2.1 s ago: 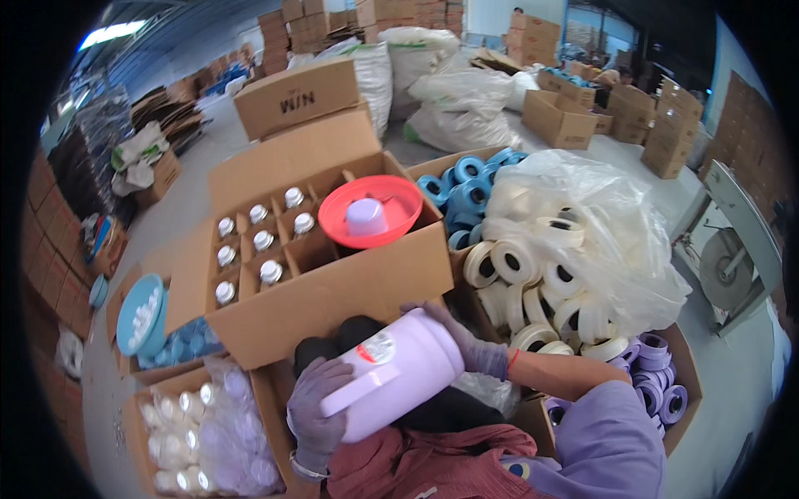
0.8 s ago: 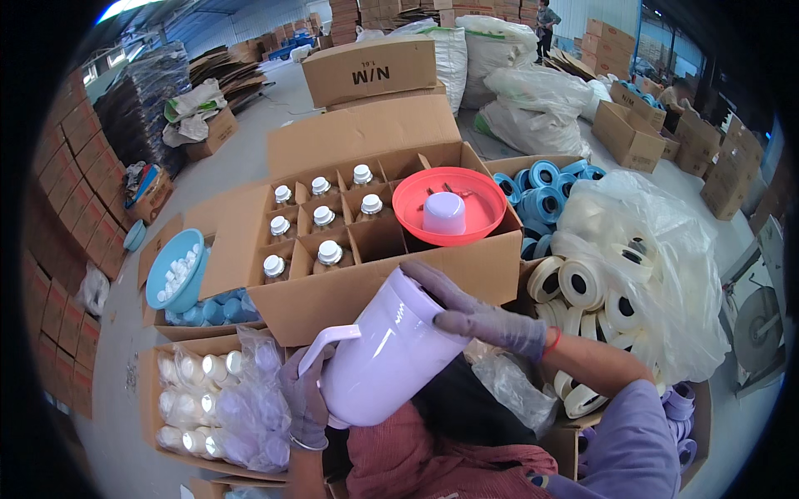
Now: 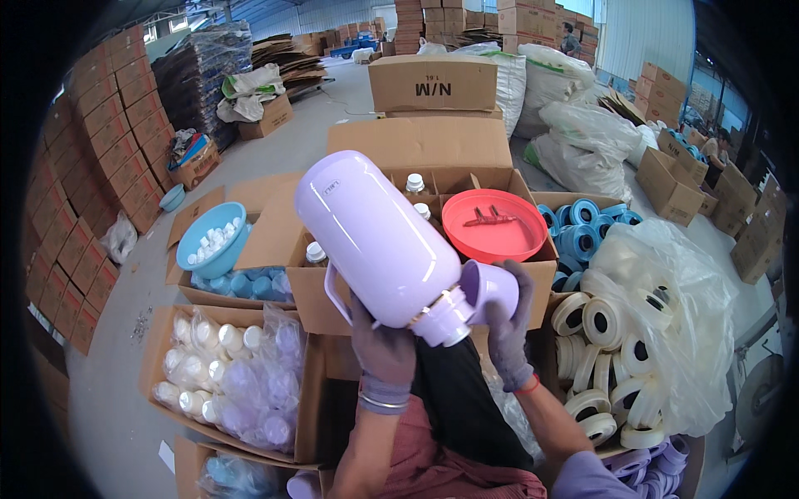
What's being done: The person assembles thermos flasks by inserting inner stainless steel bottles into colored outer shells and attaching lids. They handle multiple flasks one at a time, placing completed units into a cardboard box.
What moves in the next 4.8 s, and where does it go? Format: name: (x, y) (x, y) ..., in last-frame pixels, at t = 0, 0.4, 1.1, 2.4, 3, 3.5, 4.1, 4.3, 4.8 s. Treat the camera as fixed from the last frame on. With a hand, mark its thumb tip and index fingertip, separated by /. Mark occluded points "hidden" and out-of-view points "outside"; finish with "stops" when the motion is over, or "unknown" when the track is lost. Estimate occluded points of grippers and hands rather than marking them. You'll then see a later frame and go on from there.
purple thermos flask: (378, 241) (381, 244) (405, 439) (413, 380) (434, 427) (434, 427) (434, 427) (424, 436) (305, 462)
purple cup lid: (491, 292) (478, 346) (414, 366) (431, 347) (426, 360) (426, 360) (426, 360) (411, 369) (232, 462)
clear plastic bag: hidden hidden hidden (197, 313) (349, 240) (398, 240) (390, 377) (438, 406) (309, 454)
clear plastic bag: hidden hidden hidden (226, 323) (404, 224) (426, 218) (422, 267) stops
left hand: (406, 308)/(367, 274) (415, 316)/(393, 295) (395, 420)/(398, 398) (253, 333)/(250, 324) (340, 326)/(326, 276) (391, 256)/(400, 257) (379, 487)/(383, 483) (356, 422)/(365, 408) (333, 493)/(334, 476)
right hand: (488, 298)/(505, 267) (484, 354)/(519, 310) (427, 363)/(401, 343) (441, 324)/(436, 321) (481, 164)/(489, 157) (425, 280)/(451, 225) (485, 463)/(480, 452) (504, 497)/(494, 490) (424, 460)/(413, 441)

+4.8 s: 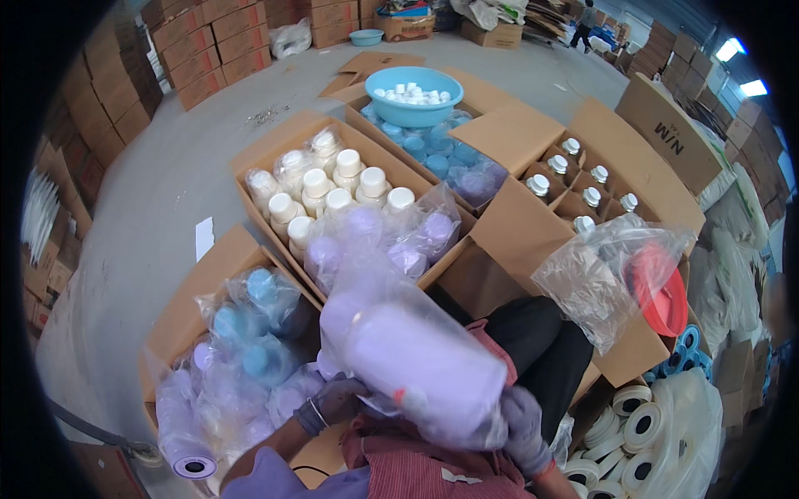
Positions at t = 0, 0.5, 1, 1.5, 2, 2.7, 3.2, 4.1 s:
purple thermos flask: (424, 364) (358, 140) (490, 112) (502, 131) hidden hidden hidden hidden
purple cup lid: (346, 318) (282, 162) (478, 93) (504, 126) hidden hidden hidden hidden
clear plastic bag: (406, 349) (352, 135) (487, 99) (503, 127) hidden hidden hidden hidden
clear plastic bag: (605, 274) (605, 274) (605, 274) (605, 274) (605, 274) (605, 274) (620, 259) (620, 266)
blue thermos shell: hidden hidden (436, 149) (434, 173) (492, 90) (565, 377) (534, 382) (534, 382)
blue cup lid: hidden hidden (433, 170) hidden hidden (579, 254) (661, 295) (661, 295)
divided cardboard box with flaps: (593, 237) (587, 205) (589, 228) (589, 227) (587, 226) (593, 240) stops
left hand: (363, 388)/(377, 373) (343, 219)/(346, 215) (483, 139)/(483, 135) (440, 185)/(441, 176) (458, 121)/(486, 99) (568, 256)/(561, 216) (654, 258)/(667, 244) (553, 175)/(585, 200)
right hand: (485, 421)/(493, 399) (505, 191)/(502, 159) (494, 200)/(503, 197) (487, 194)/(495, 191) (502, 163)/(514, 141) (612, 340)/(583, 321) (578, 286)/(576, 273) (589, 324)/(599, 296)

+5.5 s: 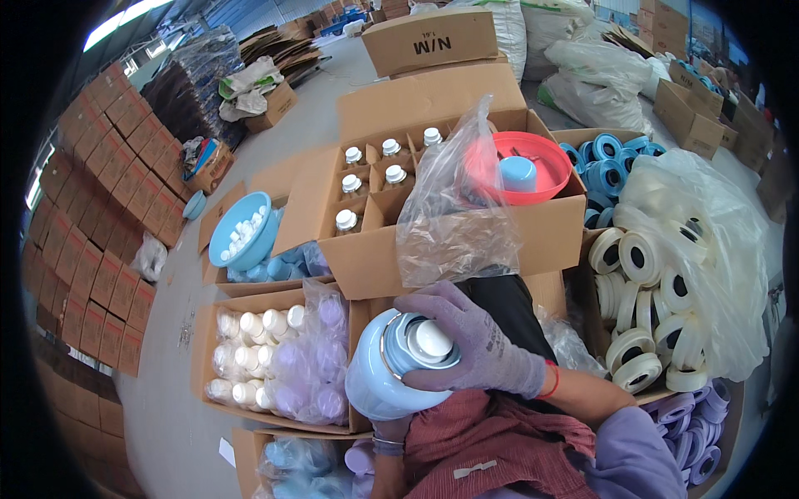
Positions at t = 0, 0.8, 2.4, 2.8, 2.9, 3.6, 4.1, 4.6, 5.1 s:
blue thermos shell: (393, 368) (500, 355) (475, 377) (475, 377) (475, 377) (476, 374) (467, 371) (481, 372) (480, 378)
steel inner bottle with white cap: (428, 341) (477, 345) (471, 340) (471, 340) (471, 340) hidden hidden hidden hidden
blue round thermos base: hidden hidden (452, 215) (470, 248) (465, 276) (465, 337) (460, 322) (469, 332) (474, 343)
left hand: (420, 388)/(403, 368) (473, 347)/(473, 327) (447, 262)/(441, 218) (477, 311)/(455, 245) (459, 333)/(453, 269) (463, 382)/(461, 328) (418, 307)/(438, 303) (473, 349)/(447, 333) (440, 337)/(452, 319)
right hand: (410, 377)/(401, 305) (575, 305)/(574, 294) (490, 234)/(470, 239) (471, 263)/(455, 261) (483, 268)/(471, 281) (475, 306)/(461, 309) (463, 298)/(446, 298) (476, 276)/(461, 304) (471, 288)/(465, 316)

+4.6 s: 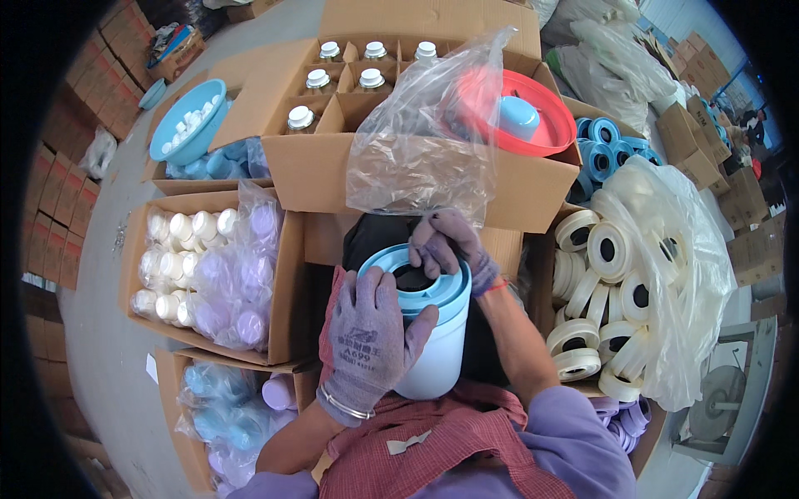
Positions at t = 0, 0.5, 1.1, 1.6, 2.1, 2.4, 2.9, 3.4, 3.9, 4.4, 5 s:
blue thermos shell: (427, 343) (424, 351) (428, 377) (408, 381) (390, 384) (379, 370) (403, 377) (417, 364) (422, 334) (434, 364) (432, 357)
blue round thermos base: (415, 281) (418, 296) (449, 374) (428, 348) (380, 344) (378, 325) (406, 332) (450, 333) (443, 281) (469, 316) (453, 303)
left hand: (416, 303)/(389, 278) (380, 281)/(398, 261) (423, 309)/(433, 307) (351, 322)/(363, 294) (365, 354)/(340, 334) (388, 326)/(351, 316) (391, 327)/(398, 316) (445, 304)/(438, 283) (459, 393)/(405, 323) (398, 348)/(399, 312) (399, 355)/(393, 323)
right hand: (437, 216)/(410, 244) (429, 230)/(413, 260) (469, 430)/(438, 360) (431, 421)/(457, 303) (397, 405)/(399, 303) (370, 386)/(417, 312) (443, 376)/(457, 347) (453, 398)/(468, 375) (435, 325)/(426, 251) (458, 342)/(426, 295) (428, 314)/(407, 281)

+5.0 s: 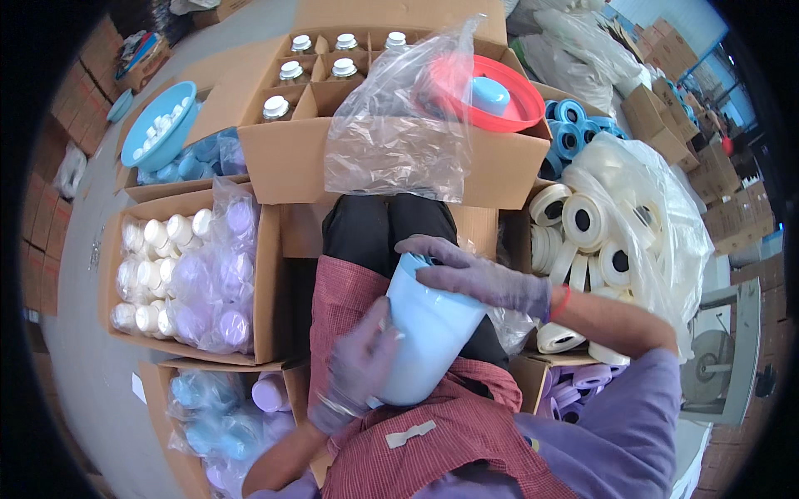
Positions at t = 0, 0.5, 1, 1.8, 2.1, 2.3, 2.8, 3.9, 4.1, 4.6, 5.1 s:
clear plastic bag: (399, 127) (399, 127) (399, 127) (399, 127) (399, 127) (399, 127) (396, 112) (347, 197) (376, 289) (276, 399) (207, 422)
blue thermos shell: (424, 334) (395, 365) (323, 285) (299, 186) (343, 252) (401, 301) (409, 319) (409, 319) (395, 325) (322, 373) (222, 411)
blue cup lid: (488, 95) (488, 95) (499, 89) (442, 190) (413, 159) (404, 195) (401, 225) (401, 225) (383, 239) (219, 366) (199, 426)
blue round thermos base: (443, 272) (419, 331) (268, 227) (186, 185) (297, 318) (400, 390) hidden hidden hidden hidden hidden
left hand: (392, 334)/(382, 303) (364, 397)/(361, 325) (254, 305)/(277, 313) (274, 237)/(295, 242) (312, 245)/(322, 220) (343, 273)/(343, 228) (336, 188)/(335, 179) (328, 315)/(335, 312) (332, 374)/(339, 367) (280, 412)/(282, 397) (258, 427)/(241, 421)
right hand: (420, 283)/(394, 256) (439, 405)/(376, 366) (444, 130)/(452, 85) (438, 198)/(434, 154) (434, 141)/(389, 146) (415, 173)/(383, 167) (388, 188)/(394, 153) (454, 278)/(458, 268) (463, 382)/(459, 372) (414, 383)/(405, 368) (317, 367)/(295, 355)

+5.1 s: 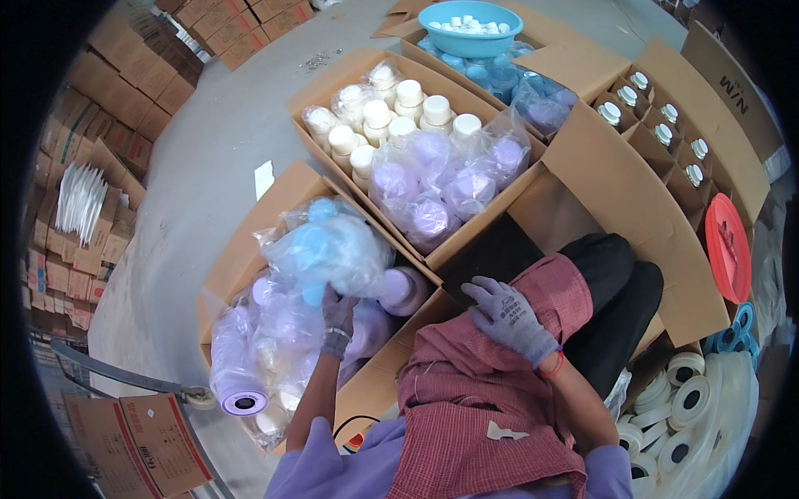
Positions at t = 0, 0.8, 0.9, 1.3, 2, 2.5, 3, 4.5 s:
purple thermos shell: (397, 294) (369, 273) (343, 268) (645, 265) (613, 320) (621, 304) (621, 304) (584, 290)
purple cup lid: (392, 287) (461, 288) (473, 288) (531, 288) (746, 245) (734, 250) stops
steel inner bottle with white cap: (608, 115) (608, 115) (608, 115) (608, 115) (608, 115) (597, 114) (641, 106) (572, 293)
left hand: (353, 295)/(343, 278) (380, 277)/(394, 245) (416, 257)/(429, 217) (578, 242)/(582, 190) (628, 253)/(634, 245) (610, 233)/(621, 225) (556, 93)/(583, 102) (516, 267)/(524, 233)
right hand: (472, 311)/(466, 286) (487, 311)/(493, 276) (487, 282)/(486, 251) (701, 272)/(690, 272) (725, 256)/(732, 249) (590, 125)/(591, 108) (667, 113)/(683, 93) (598, 342)/(648, 251)

